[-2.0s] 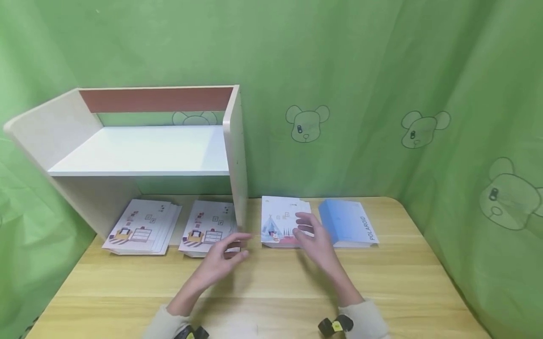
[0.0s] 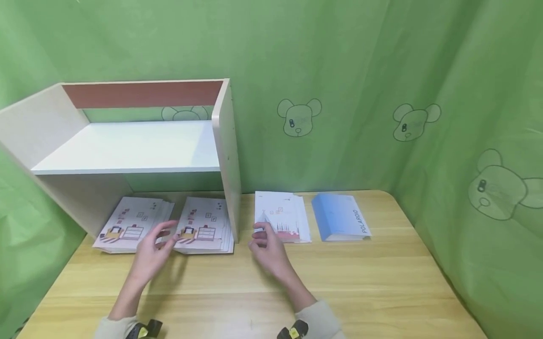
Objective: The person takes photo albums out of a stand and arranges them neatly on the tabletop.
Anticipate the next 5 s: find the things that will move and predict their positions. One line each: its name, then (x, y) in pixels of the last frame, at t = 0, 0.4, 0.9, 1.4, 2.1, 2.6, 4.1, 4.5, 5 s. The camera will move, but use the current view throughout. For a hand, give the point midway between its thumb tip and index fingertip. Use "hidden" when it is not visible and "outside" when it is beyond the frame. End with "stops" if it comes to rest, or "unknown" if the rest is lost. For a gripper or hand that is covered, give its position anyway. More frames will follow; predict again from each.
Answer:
stack of white photo albums with furniture drawing: (204, 224) (204, 224) (204, 224) (204, 224) (203, 224) (203, 227) (196, 243) (191, 247) (187, 249)
left hand: (192, 228) (188, 229) (188, 233) (192, 234) (196, 232) (197, 236) (189, 251) (186, 255) (180, 257)
right hand: (264, 233) (261, 235) (253, 241) (245, 244) (238, 242) (237, 243) (233, 250) (231, 252) (227, 255)

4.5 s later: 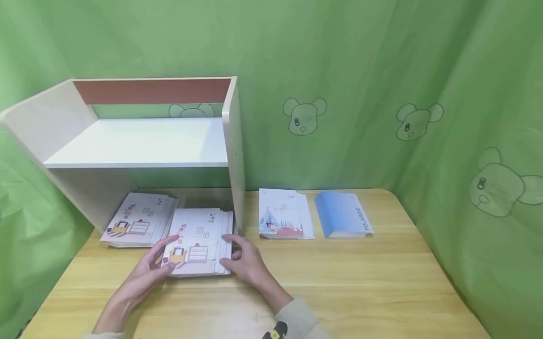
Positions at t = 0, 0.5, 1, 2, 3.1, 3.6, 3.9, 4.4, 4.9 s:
stack of white photo albums with furniture drawing: (198, 242) (194, 243) (192, 247) (193, 248) (210, 250) (219, 249) (225, 248) (238, 248) (247, 245)
left hand: (192, 250) (187, 251) (185, 257) (185, 260) (202, 262) (211, 261) (218, 261) (229, 260) (239, 258)
right hand: (237, 248) (233, 250) (233, 255) (234, 257) (252, 259) (260, 259) (267, 259) (278, 259) (290, 254)

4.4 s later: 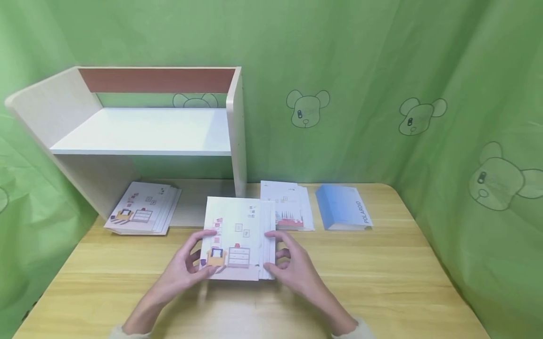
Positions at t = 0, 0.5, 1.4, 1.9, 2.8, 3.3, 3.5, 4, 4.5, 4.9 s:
stack of white photo albums with furniture drawing: (239, 238) (248, 236) (264, 236) (274, 235) (292, 235) (302, 237) (306, 237) (318, 239) (330, 243) (339, 245)
left hand: (230, 250) (240, 247) (255, 247) (264, 245) (282, 245) (292, 245) (297, 246) (306, 247) (318, 250) (326, 251)
right hand: (279, 250) (290, 245) (306, 245) (315, 245) (333, 245) (343, 245) (347, 246) (359, 250) (371, 253) (380, 253)

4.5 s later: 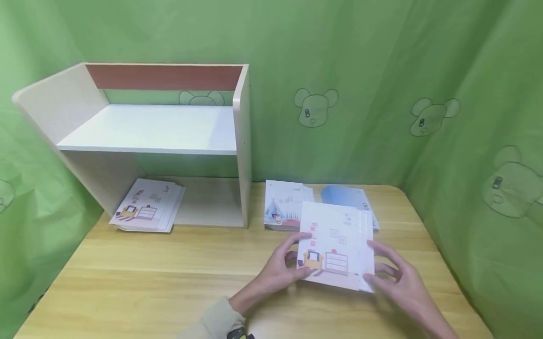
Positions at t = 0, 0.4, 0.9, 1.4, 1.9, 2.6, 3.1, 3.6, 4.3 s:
stack of white photo albums with furniture drawing: (336, 246) (346, 247) (358, 252) (367, 259) (373, 263) stops
left hand: (324, 253) (332, 254) (346, 259) (356, 267) (362, 270) (364, 272) stops
right hand: (378, 257) (387, 258) (404, 262) (414, 268) (418, 271) (416, 275) (419, 279) stops

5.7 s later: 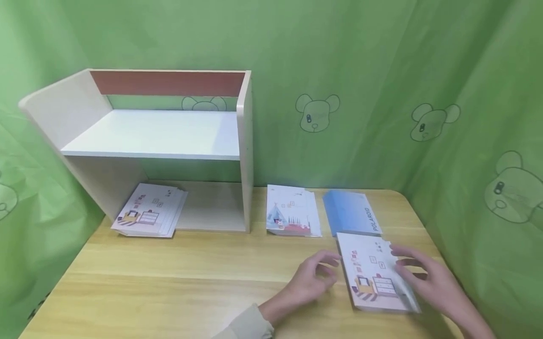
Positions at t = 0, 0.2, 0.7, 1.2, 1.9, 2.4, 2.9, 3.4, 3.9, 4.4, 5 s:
left hand: (350, 267) (345, 264) (331, 255) (313, 245) (289, 236) (275, 228) (257, 224) (243, 221) (227, 218) (212, 215) (198, 212)
right hand: (404, 256) (401, 252) (392, 240) (376, 233) (357, 223) (340, 219) (325, 223) (308, 222) (294, 228) (281, 232) (262, 233)

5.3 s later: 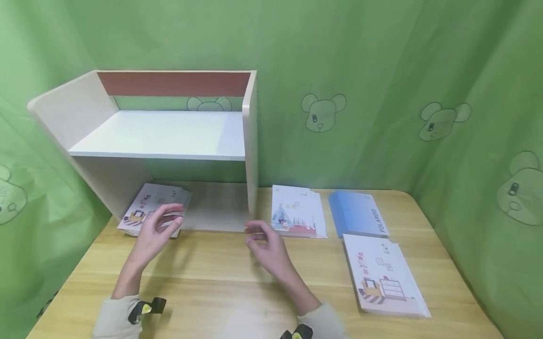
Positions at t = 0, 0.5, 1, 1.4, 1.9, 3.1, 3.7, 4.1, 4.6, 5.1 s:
left hand: (196, 212) (177, 209) (158, 209) (150, 210) (141, 212) (139, 215) (142, 217) (145, 217) stops
right hand: (259, 232) (245, 231) (232, 232) (228, 230) (218, 230) (202, 233) (197, 230) (191, 228) stops

